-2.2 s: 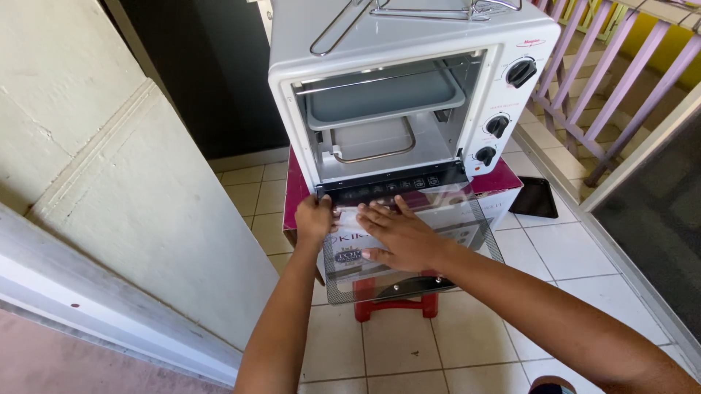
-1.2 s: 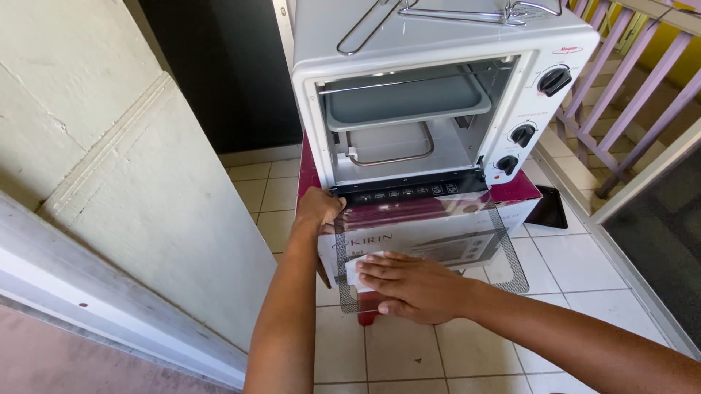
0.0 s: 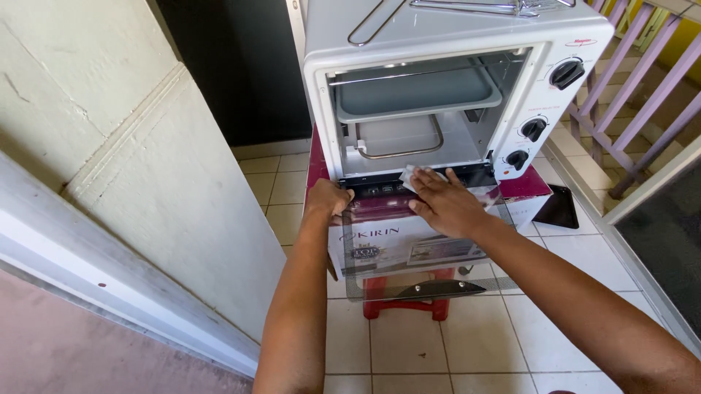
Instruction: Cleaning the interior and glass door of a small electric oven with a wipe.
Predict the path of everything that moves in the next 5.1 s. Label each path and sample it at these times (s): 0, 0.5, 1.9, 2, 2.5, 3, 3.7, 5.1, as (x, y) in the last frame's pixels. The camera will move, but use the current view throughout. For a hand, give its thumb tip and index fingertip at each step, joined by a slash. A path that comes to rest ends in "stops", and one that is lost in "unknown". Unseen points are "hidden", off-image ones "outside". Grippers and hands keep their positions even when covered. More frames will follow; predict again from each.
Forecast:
white cleaning wipe: (411, 178) (375, 274) (387, 238) (375, 277) (407, 180) (374, 272) (358, 276) (363, 186)
right hand: (412, 204)/(413, 176) (397, 305)/(376, 275) (395, 281)/(384, 234) (400, 319)/(379, 279) (404, 217)/(407, 181) (397, 300)/(376, 270) (387, 311)/(363, 281) (371, 218)/(363, 189)

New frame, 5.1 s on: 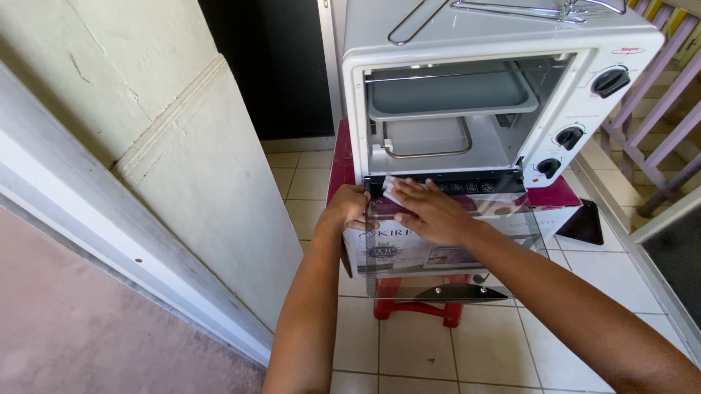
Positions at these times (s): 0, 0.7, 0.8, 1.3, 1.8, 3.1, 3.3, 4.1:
white cleaning wipe: (391, 188) (397, 280) (411, 228) (372, 226) (397, 309) (427, 180) (404, 188) (427, 210)
right hand: (397, 220)/(390, 191) (421, 305)/(402, 279) (424, 259)/(411, 226) (380, 255)/(374, 222) (411, 304)/(399, 298) (445, 160)/(437, 152) (411, 204)/(401, 193) (441, 205)/(422, 200)

